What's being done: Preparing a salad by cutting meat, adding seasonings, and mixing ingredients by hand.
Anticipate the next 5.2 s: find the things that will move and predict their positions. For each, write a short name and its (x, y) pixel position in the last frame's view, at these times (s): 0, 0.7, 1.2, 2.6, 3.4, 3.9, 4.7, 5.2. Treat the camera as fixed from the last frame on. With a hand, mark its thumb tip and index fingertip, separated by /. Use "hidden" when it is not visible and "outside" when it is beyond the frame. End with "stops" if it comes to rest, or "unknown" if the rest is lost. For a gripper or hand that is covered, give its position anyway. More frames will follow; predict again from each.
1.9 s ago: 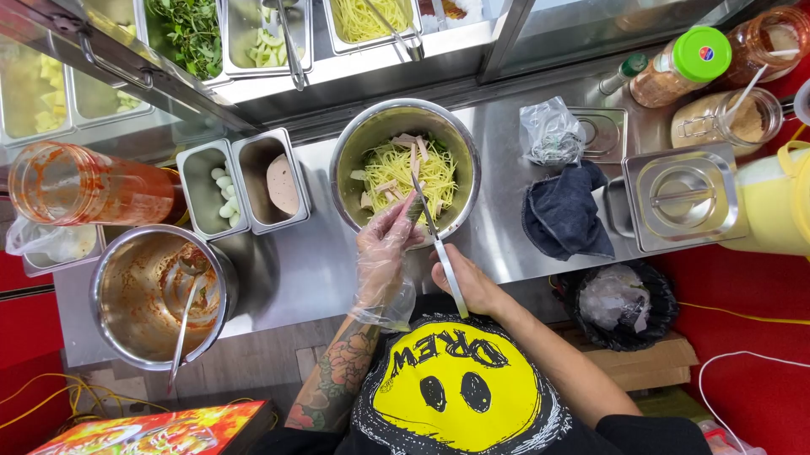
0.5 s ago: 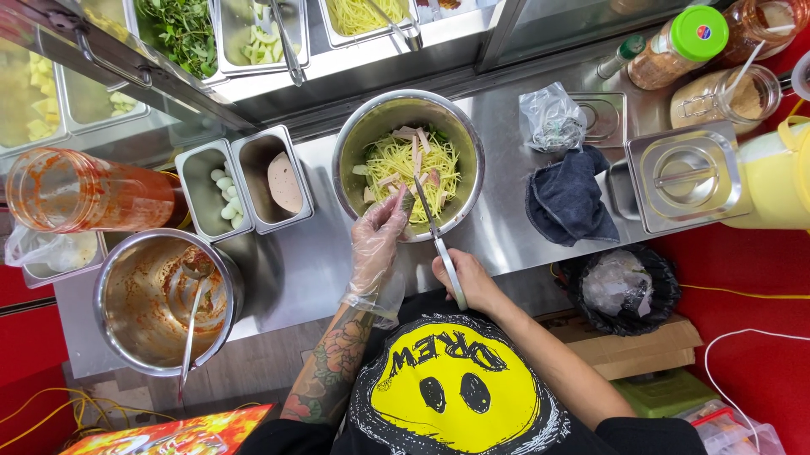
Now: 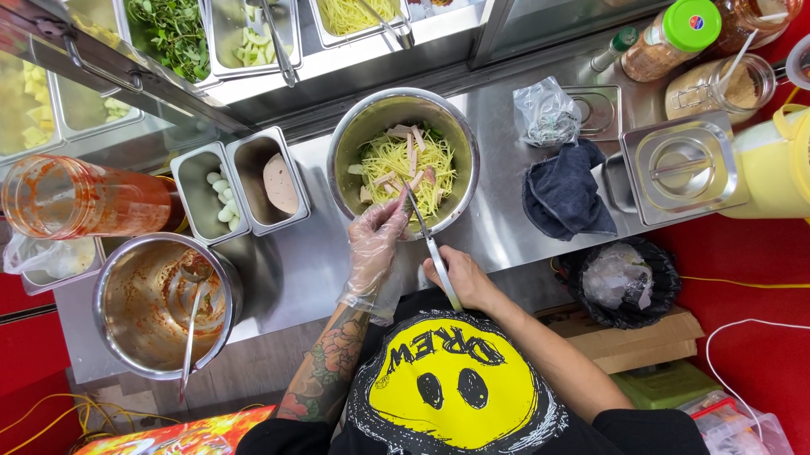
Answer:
kitchen scissors with grey handles: (427, 235) (424, 232) (424, 232) (427, 229) (426, 237) (443, 231) (560, 305) (654, 274)
clear plastic bag: (538, 97) (538, 97) (538, 97) (538, 97) (538, 97) (538, 97) (551, 96) (517, 144)
left hand: (403, 213)/(403, 203) (403, 207)/(401, 197) (397, 199)/(395, 194) (397, 193)/(396, 193) (403, 195)/(404, 191) (355, 201)/(366, 209) (549, 141)/(558, 116) (591, 118)/(569, 100)
right hand: (422, 264)/(439, 268) (420, 261)/(438, 267) (425, 258)/(425, 266) (426, 253)/(422, 263) (415, 260)/(430, 268) (441, 267)/(465, 266) (532, 323)/(553, 332) (612, 297)/(616, 295)

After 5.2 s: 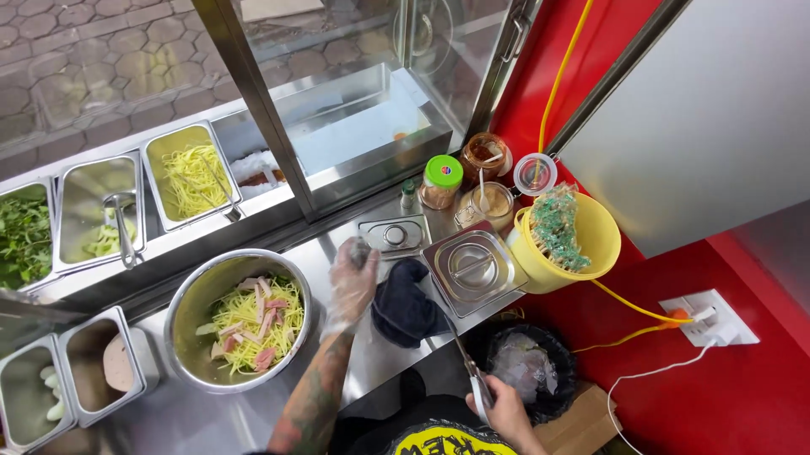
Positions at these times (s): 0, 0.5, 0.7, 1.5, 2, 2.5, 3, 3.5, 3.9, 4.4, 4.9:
kitchen scissors with grey handles: (470, 365) (376, 378) (359, 371) (351, 324) (347, 299) (342, 303) (337, 308) stops
green leaf and plastic parcel wrapping: (358, 254) (279, 351) (289, 347) (320, 345) (290, 420) outside outside outside outside outside outside
clear plastic bag: (336, 281) (318, 324) (329, 329) (337, 285) stops
left hand: (376, 252)/(362, 241) (266, 344)/(269, 340) (282, 342)/(286, 335) (310, 333)/(310, 332) (296, 409)/(296, 394) outside/(242, 450) outside outside outside outside outside
right hand: (468, 396)/(475, 393) (390, 396)/(383, 400) (370, 394)/(363, 392) (348, 343)/(368, 355) (354, 324)/(374, 301) (357, 330)/(362, 301) (276, 434)/(276, 434) outside outside (245, 400)/(247, 403) (258, 421)/(264, 415)

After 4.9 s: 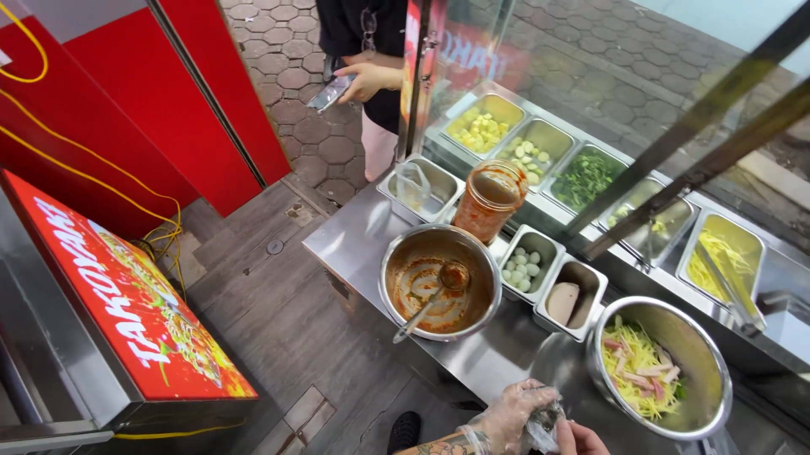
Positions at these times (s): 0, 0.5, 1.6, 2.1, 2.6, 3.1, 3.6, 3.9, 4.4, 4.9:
green leaf and plastic parcel wrapping: (544, 421) (611, 450) (701, 429) (669, 402) (682, 376) (681, 352) (685, 369) (644, 385) (721, 404) (715, 387)
left hand: (551, 394)/(552, 395) (602, 411)/(606, 415) (693, 380)/(717, 411) (671, 374)/(677, 384) (700, 349)/(690, 347) (696, 349)/(687, 334) (695, 348)/(688, 348) (657, 354)/(654, 353) (720, 379)/(714, 387) (718, 360)/(714, 362)
right hand: (563, 425)/(564, 426) outside (712, 444)/(717, 433) (680, 417)/(688, 403) (680, 411)/(682, 408) outside outside outside (752, 404)/(726, 388) (751, 380)/(720, 391)

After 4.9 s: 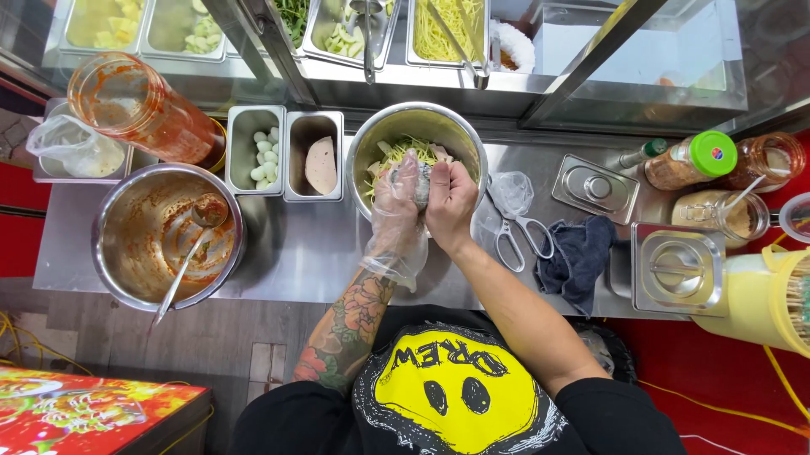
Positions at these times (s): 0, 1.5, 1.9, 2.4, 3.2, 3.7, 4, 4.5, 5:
green leaf and plastic parcel wrapping: (421, 185) (414, 157) (413, 151) (437, 164) (429, 159) (422, 171) (433, 141) (432, 151) (437, 148)
left hand: (408, 159)/(415, 160) (403, 143)/(414, 136) (403, 129)/(412, 137) (427, 145)/(441, 151) (415, 138)/(422, 146) (414, 124)/(434, 146) (427, 134)/(425, 122) (427, 150)/(426, 137) (431, 146)/(437, 154)
right hand: (437, 162)/(436, 182) (415, 159)/(424, 136) (417, 180)/(429, 149) (450, 160)/(449, 149) (439, 176)/(438, 146) (433, 182)/(430, 160) (451, 153)/(447, 141) (438, 168)/(433, 152) (452, 163)/(447, 142)

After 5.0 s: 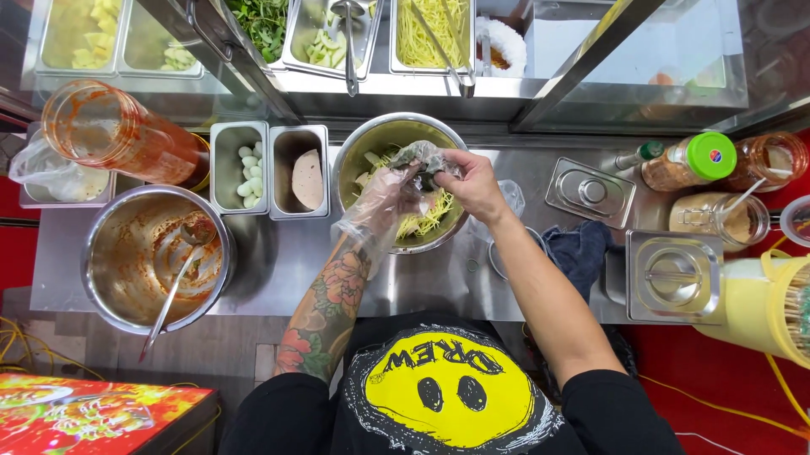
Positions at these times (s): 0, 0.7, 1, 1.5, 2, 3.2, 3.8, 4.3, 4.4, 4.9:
green leaf and plastic parcel wrapping: (420, 163) (412, 172) (425, 166) (420, 167) (427, 164) (484, 214) (617, 421) (596, 369) stops
lump of pinkish shredded pork: hidden (407, 186) (399, 176) (385, 170) (395, 168) (404, 172) (404, 181) (420, 180) (419, 177) (426, 194)
left hand: (413, 162)/(421, 169) (401, 159)/(413, 158) (396, 154)/(403, 147) (407, 179)/(410, 166) (412, 187)/(412, 155) (421, 184)/(417, 172) (421, 199)/(400, 188) (427, 185)/(422, 186) (428, 174)/(429, 168) (423, 204)/(434, 193)
right hand: (436, 177)/(431, 156) (448, 186)/(426, 170) (446, 187)/(427, 170) (428, 181)/(421, 154) (431, 169)/(427, 168) (515, 220)/(521, 210) (652, 438)/(662, 441) (576, 405)/(578, 408) (554, 398)/(554, 399) (593, 300)/(620, 292)

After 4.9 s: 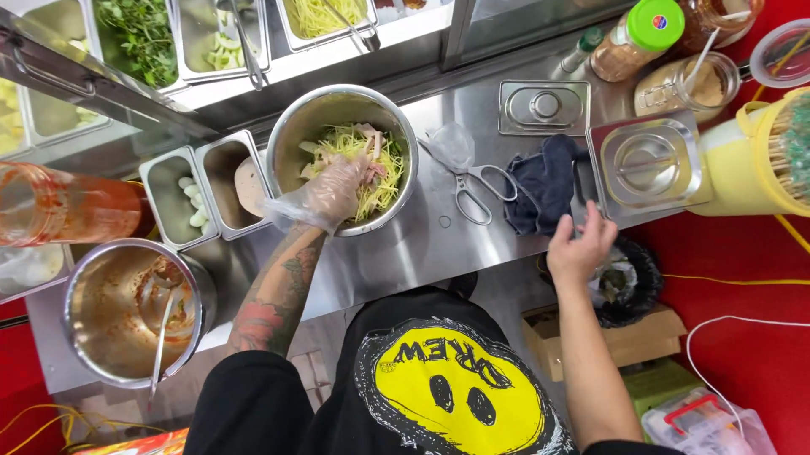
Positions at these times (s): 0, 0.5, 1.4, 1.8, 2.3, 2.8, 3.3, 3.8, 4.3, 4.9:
clear plastic bag: (451, 145) (451, 145) (451, 145) (451, 145) (432, 117) (487, 87) (660, 316) (627, 260) stops
dark blue cloth: (542, 186) (538, 180) (499, 172) (509, 207) (543, 197) (543, 197) (543, 197) (543, 197) (532, 196) (531, 194)
large square steel lid: (649, 164) (633, 141) stops
lump of pinkish shredded pork: (358, 167) (349, 175) (359, 169) (366, 154) (363, 160) (372, 161) (363, 172) (368, 177) (383, 182) (354, 155)
left hand: (358, 177)/(368, 162) (350, 179)/(340, 176) (360, 171)/(357, 171) (357, 171)/(370, 146) (358, 172)/(355, 167) (371, 166)/(356, 165) (374, 187)/(354, 175) (372, 190)/(346, 186) (377, 192)/(384, 167) (369, 192)/(353, 142)
right hand: (566, 217)/(590, 200) (535, 190)/(541, 176) (511, 193)/(510, 174) (501, 229)/(503, 210) (443, 119)/(453, 100) (493, 99)/(492, 86) (648, 323)/(658, 329) (616, 268)/(632, 260) (519, 214)/(529, 197) (520, 214)/(531, 200)

